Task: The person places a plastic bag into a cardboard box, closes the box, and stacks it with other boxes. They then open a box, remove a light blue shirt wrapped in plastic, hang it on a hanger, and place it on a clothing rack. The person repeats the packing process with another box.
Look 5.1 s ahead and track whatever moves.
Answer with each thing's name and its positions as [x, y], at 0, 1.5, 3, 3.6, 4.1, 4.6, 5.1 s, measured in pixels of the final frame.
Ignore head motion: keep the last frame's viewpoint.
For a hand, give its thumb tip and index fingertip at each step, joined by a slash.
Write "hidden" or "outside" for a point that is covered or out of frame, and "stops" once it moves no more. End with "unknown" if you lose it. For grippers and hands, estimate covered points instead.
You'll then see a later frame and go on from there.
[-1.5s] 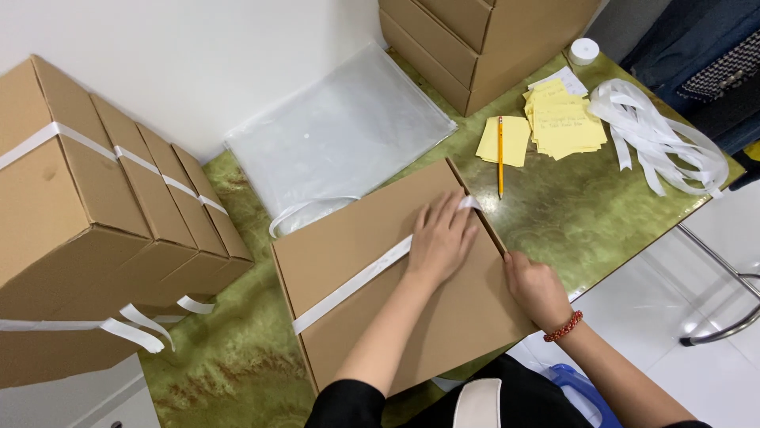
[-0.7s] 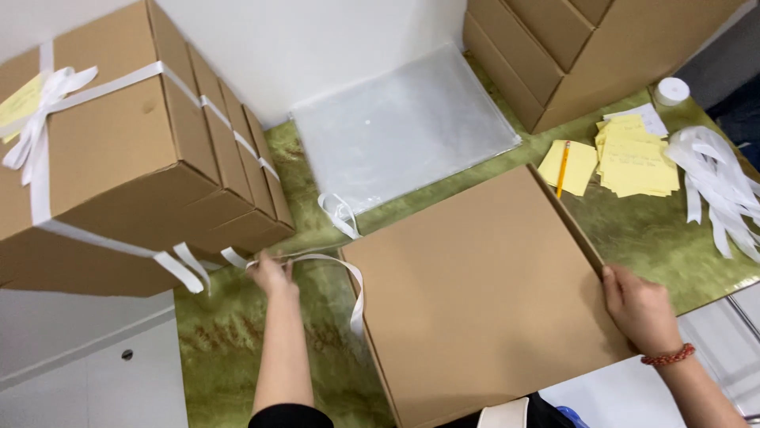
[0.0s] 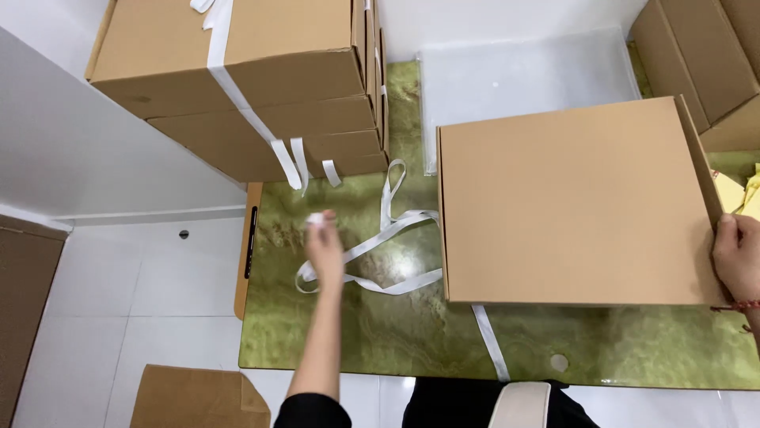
flat cardboard box: [576, 202] [529, 181] stops
white ribbon: [362, 250] outside outside outside outside outside outside
left hand: [328, 223]/[332, 214] outside outside outside outside outside outside
right hand: [726, 214]/[728, 247] [449, 385]/[418, 363] outside outside outside outside outside

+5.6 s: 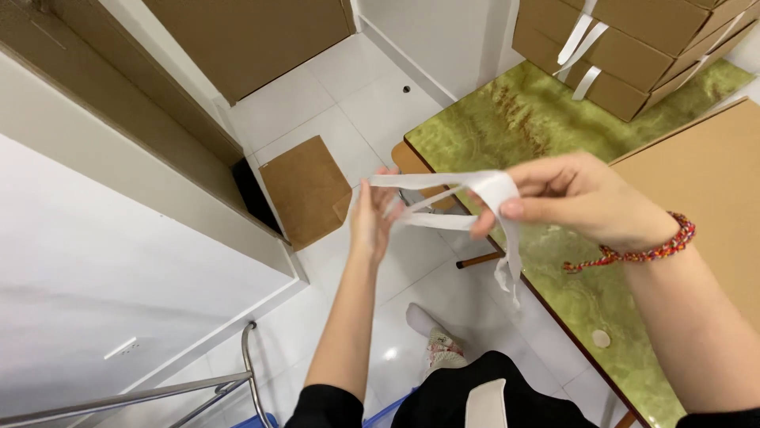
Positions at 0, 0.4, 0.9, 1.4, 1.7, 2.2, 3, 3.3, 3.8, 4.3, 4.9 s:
flat cardboard box: [707, 184] [707, 184] [707, 184] [707, 184] [707, 184] [707, 184] [707, 184] [707, 184] [707, 184] outside outside
white ribbon: [463, 196] [533, 167] [583, 229] [729, 281] outside outside outside outside hidden hidden hidden
left hand: [364, 180]/[386, 169] [494, 232]/[543, 258] [542, 255]/[543, 276] outside outside unknown
right hand: [504, 211]/[475, 210] [548, 75]/[532, 61] [694, 177]/[678, 177] [758, 296]/[701, 299] outside outside outside outside outside outside outside

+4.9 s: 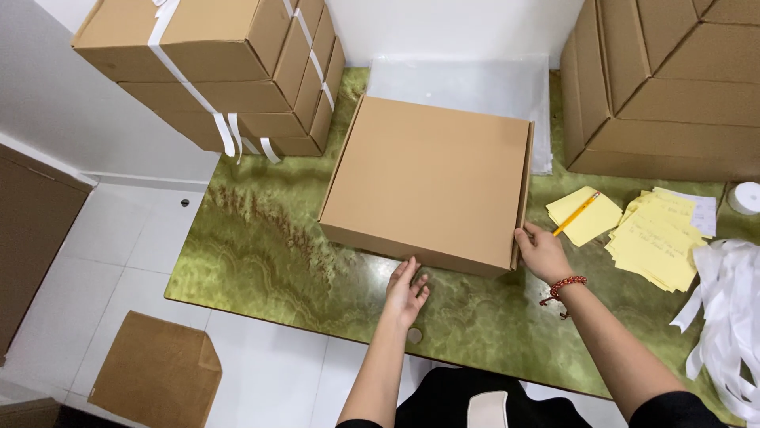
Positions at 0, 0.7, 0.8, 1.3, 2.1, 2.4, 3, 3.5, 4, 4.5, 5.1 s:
flat cardboard box: [430, 184] [427, 187] [427, 193] [349, 214] [310, 206] stops
clear plastic bag: hidden hidden hidden [373, 254] [373, 254] [373, 254] [361, 248] [346, 223] [355, 250] [378, 303] [364, 325]
light blue shirt: hidden hidden hidden [359, 229] [359, 229] [359, 229] [353, 228] [339, 222] [335, 233] [341, 252] [341, 252]
left hand: [416, 257]/[410, 262] [410, 219]/[398, 219] [416, 192]/[402, 191] [278, 109]/[282, 116] [275, 242]/[266, 225] [311, 335]/[272, 287] [263, 312]/[231, 268] [224, 269]/[173, 239] [226, 301]/[163, 269] [271, 403]/[251, 371] [496, 422]/[484, 403]
right hand: [512, 231]/[514, 226] [518, 224]/[518, 224] [510, 223]/[515, 226] [474, 259]/[472, 247] [440, 259]/[435, 226] [407, 263]/[416, 226] [420, 243]/[419, 237] [401, 187]/[408, 190] [411, 165]/[403, 161] [495, 279]/[472, 269] [500, 388]/[490, 373]

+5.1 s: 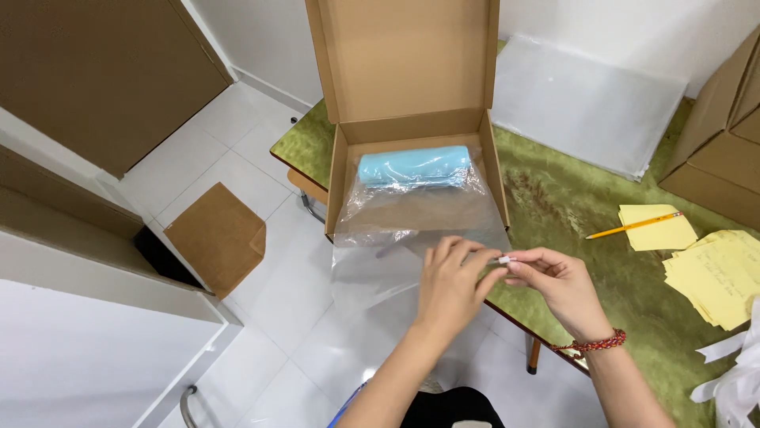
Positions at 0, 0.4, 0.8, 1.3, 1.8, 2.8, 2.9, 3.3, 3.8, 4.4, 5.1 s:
clear plastic bag: [410, 226] [415, 225] [432, 217] [426, 221] [435, 220] [439, 209] [442, 210] [443, 213] [450, 218] [476, 218] [458, 234]
left hand: [500, 271]/[497, 256] [515, 265]/[507, 263] [441, 275]/[430, 279] [338, 307]/[331, 311] [372, 305]/[409, 281] [411, 276]/[416, 256] [414, 277]/[417, 255] [405, 261]/[409, 242] [412, 273]/[422, 217] [439, 294]/[463, 252] [380, 176]/[380, 161]
right hand: [511, 268]/[508, 257] [526, 256]/[522, 250] [545, 218]/[544, 222] [548, 208]/[546, 214] [562, 211]/[559, 217] [461, 254]/[455, 236] [459, 249]/[456, 234] [464, 255]/[469, 245] [457, 286]/[464, 277] [409, 202]/[418, 205] [405, 153]/[432, 186]

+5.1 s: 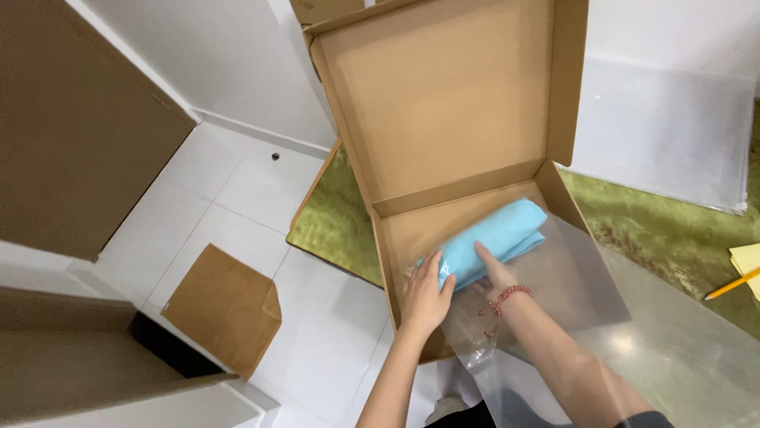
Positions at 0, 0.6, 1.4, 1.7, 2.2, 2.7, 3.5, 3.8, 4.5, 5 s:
clear plastic bag: [546, 315] [555, 295] [464, 283] [465, 277] [469, 274] [469, 274] [469, 274] hidden hidden hidden
light blue shirt: [489, 241] [469, 229] [553, 275] [657, 307] outside outside outside outside outside hidden
left hand: [452, 276]/[440, 251] [411, 241]/[404, 233] [321, 251]/[326, 260] [330, 249]/[333, 258] [384, 251]/[354, 228] outside outside outside outside unknown
right hand: [469, 236]/[497, 258] [462, 232]/[472, 230] [561, 274]/[558, 257] [659, 308]/[647, 295] outside outside outside outside outside outside

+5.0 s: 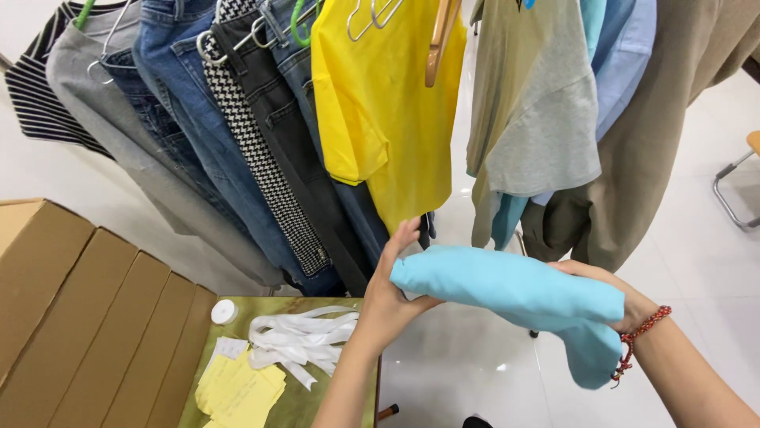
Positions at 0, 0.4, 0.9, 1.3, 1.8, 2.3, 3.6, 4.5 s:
light blue shirt: [517, 291] [500, 271] [518, 207] [502, 220] [495, 218] [497, 214] [476, 130] [463, 129]
left hand: [453, 296]/[404, 220] [432, 220]/[423, 228] [432, 192]/[436, 211] [467, 209]/[466, 159] [455, 181]/[462, 185] [477, 210]/[487, 191] [465, 84]/[468, 74] [464, 69]/[432, 96]
right hand: [563, 278]/[529, 272] [662, 203]/[554, 189] [574, 188]/[575, 183] [543, 181]/[525, 192] [536, 205]/[547, 159] [549, 162]/[547, 156] outside outside

